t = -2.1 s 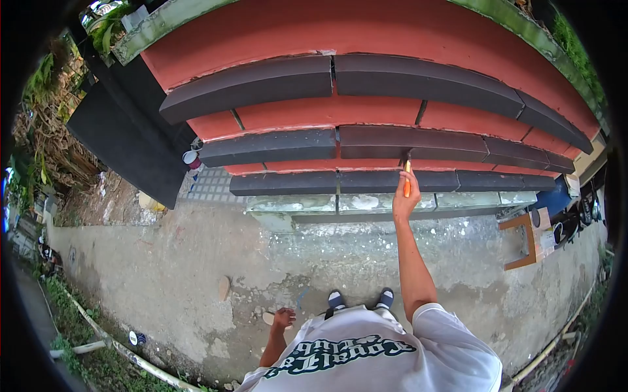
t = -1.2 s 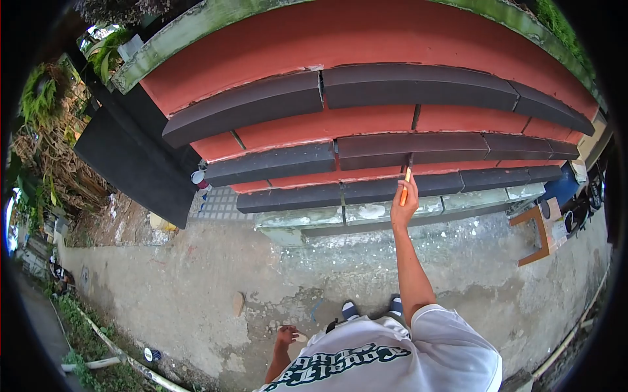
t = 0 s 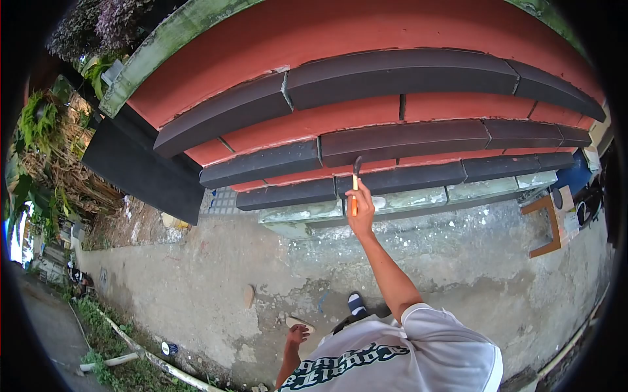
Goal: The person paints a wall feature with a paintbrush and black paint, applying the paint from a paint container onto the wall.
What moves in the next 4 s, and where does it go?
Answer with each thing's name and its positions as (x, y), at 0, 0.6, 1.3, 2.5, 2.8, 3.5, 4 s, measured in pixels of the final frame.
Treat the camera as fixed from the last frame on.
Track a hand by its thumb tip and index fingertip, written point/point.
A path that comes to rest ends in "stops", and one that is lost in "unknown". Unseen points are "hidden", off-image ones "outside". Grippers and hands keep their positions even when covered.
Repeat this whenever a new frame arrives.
paintbrush with orange handle: (355, 183) (432, 174) (389, 177) (448, 172) (501, 168) (469, 170) (466, 167)
left hand: (302, 325)/(306, 326) (326, 321)/(328, 320) (342, 314)/(344, 313) (358, 309)/(358, 307) stops
right hand: (353, 196)/(350, 193) (428, 183)/(426, 180) (393, 190)/(390, 187) (449, 183)/(449, 181) (496, 175)/(496, 172) (468, 179)/(467, 176) (462, 176)/(462, 174)

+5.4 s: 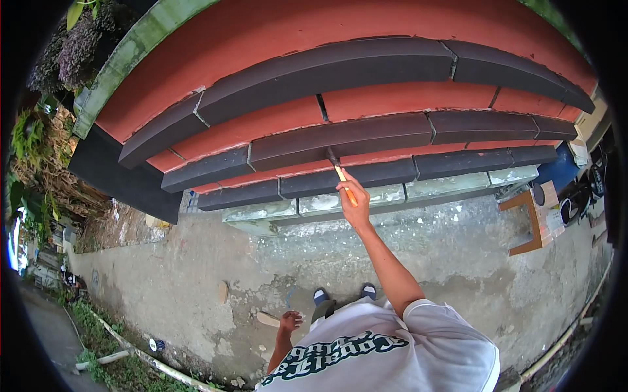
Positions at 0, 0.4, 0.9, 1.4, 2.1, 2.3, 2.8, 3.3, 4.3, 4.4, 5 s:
paintbrush with orange handle: (342, 176) (414, 165) (383, 166) (313, 176) (277, 186) (250, 190) (295, 180) (240, 189) (264, 189) (285, 186) (245, 199)
left hand: (295, 314)/(298, 312) (296, 309)/(299, 307) (295, 311)/(297, 309) (279, 314)/(283, 314) (254, 311)/(258, 310) (247, 318)/(251, 317) (239, 310)/(243, 310) (242, 316)/(246, 317) stops
right hand: (345, 187)/(343, 187) (413, 173)/(411, 170) (379, 175)/(377, 173) (314, 186)/(311, 184) (277, 195)/(275, 194) (252, 199)/(249, 198) (294, 187)/(289, 185) (242, 196)/(240, 196) (265, 196)/(261, 194) (284, 193)/(281, 191) (246, 207)/(243, 207)

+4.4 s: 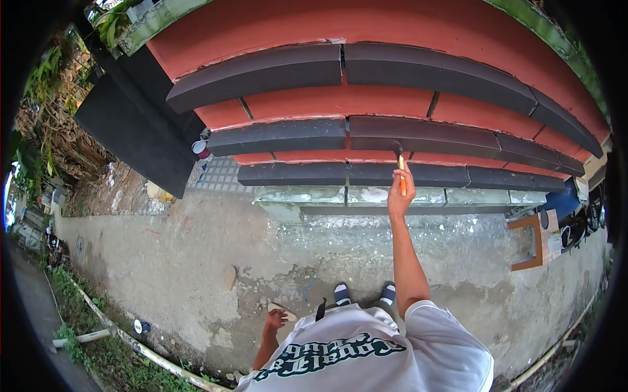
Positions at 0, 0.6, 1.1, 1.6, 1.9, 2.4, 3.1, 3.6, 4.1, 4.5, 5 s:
paintbrush with orange handle: (401, 168) (352, 174) (432, 170) (425, 171) (436, 208) (530, 275) (563, 297) (584, 284) (593, 261) (588, 244) (571, 237)
left hand: (280, 310)/(285, 311) (283, 313)/(286, 314) (286, 307)/(289, 308) (299, 300)/(304, 302) (332, 293)/(333, 291) (405, 274)/(405, 276) (471, 267)/(468, 269) (540, 253)/(538, 255) (539, 258)/(537, 259) (548, 238)/(547, 241) (549, 254)/(547, 256)
right hand: (398, 175)/(396, 172) (351, 182)/(348, 181) (429, 176)/(427, 173) (422, 177)/(421, 174) (436, 215)/(436, 212) (530, 278)/(531, 275) (564, 300)/(563, 299) (584, 287)/(585, 286) (593, 264)/(593, 262) (589, 245)/(588, 244) (571, 236)/(570, 236)

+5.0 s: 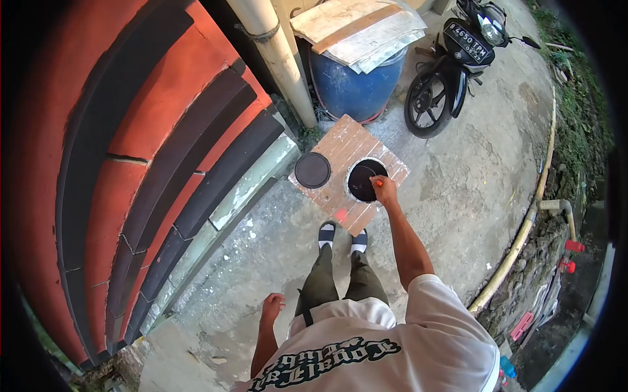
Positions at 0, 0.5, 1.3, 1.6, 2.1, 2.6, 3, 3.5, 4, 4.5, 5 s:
paintbrush with orange handle: (376, 181) (368, 178) (384, 190) (394, 188) (389, 202) (212, 317) (169, 358) (141, 363) (132, 368) (128, 375) (118, 367)
left hand: (279, 297)/(282, 296) (303, 332)/(306, 330) (300, 315)/(305, 313) (301, 325)/(305, 322) (293, 325)/(295, 322) (302, 364)/(306, 358) (308, 374)/(310, 369) (266, 380)/(267, 377) (258, 380)/(260, 377) outside (200, 391)/(201, 389)
right hand: (374, 181)/(374, 179) (367, 180)/(366, 177) (398, 187)/(392, 186) (415, 188)/(401, 187) (399, 196)/(388, 193) (219, 318)/(213, 314) (169, 358)/(167, 353) (138, 361)/(138, 359) (130, 368)/(130, 364) (128, 377)/(126, 373) (117, 367)/(116, 365)

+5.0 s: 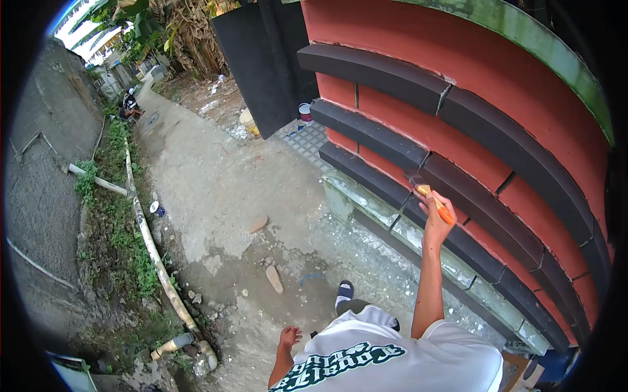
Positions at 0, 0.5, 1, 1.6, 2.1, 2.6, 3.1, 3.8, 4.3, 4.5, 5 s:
paintbrush with orange handle: (431, 197) (418, 160) (403, 141) (398, 137) (390, 131) (378, 124) (359, 115) (333, 104) (317, 98) (311, 96) (304, 94)
left hand: (295, 326)/(299, 326) (277, 281)/(281, 284) (270, 210)/(272, 213) (269, 213)/(270, 217) (273, 207)/(275, 209) (276, 207)/(277, 210) (272, 210)/(274, 213) (270, 210)/(272, 214) (268, 209)/(270, 213) (267, 210)/(268, 214) (264, 212)/(265, 216)
right hand: (432, 194)/(432, 191) (418, 158)/(422, 159) (402, 139)/(407, 143) (397, 136)/(401, 140) (388, 130)/(392, 134) (378, 123)/(382, 127) (358, 113)/(362, 118) (332, 102)/(335, 105) (316, 98)/(319, 98) (309, 95)/(312, 96) (301, 95)/(305, 95)

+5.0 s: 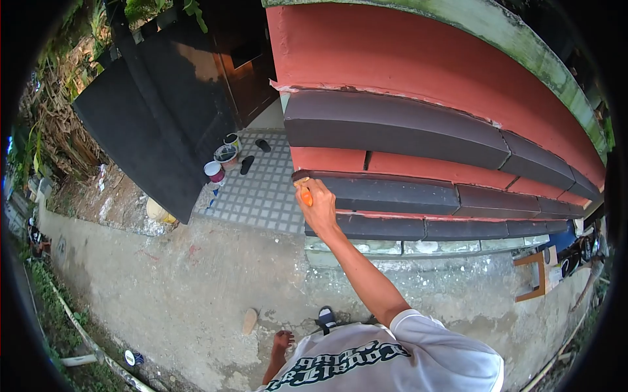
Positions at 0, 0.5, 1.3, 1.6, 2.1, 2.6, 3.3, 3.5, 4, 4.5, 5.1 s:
paintbrush with orange handle: (303, 186) (298, 186) (438, 177) (450, 171) (397, 174) (484, 187) (450, 182) (474, 178) (443, 183) (445, 187) (440, 177)
left hand: (288, 329)/(291, 331) (288, 336)/(291, 335) (296, 324)/(299, 325) (295, 320)/(297, 320) (295, 323)/(298, 323) (295, 325)/(298, 326) (313, 329)/(315, 330) (315, 336)/(318, 335) (327, 341)/(329, 341) (310, 339)/(312, 339) (284, 331)/(287, 331)
right hand: (300, 189)/(306, 188) (301, 185)/(302, 180) (444, 168)/(446, 168) (450, 171)/(454, 169) (401, 169)/(403, 168) (487, 181)/(488, 179) (454, 177)/(454, 178) (472, 178)/(475, 175) (448, 177)/(447, 177) (440, 187)/(444, 186) (438, 180)/(441, 173)

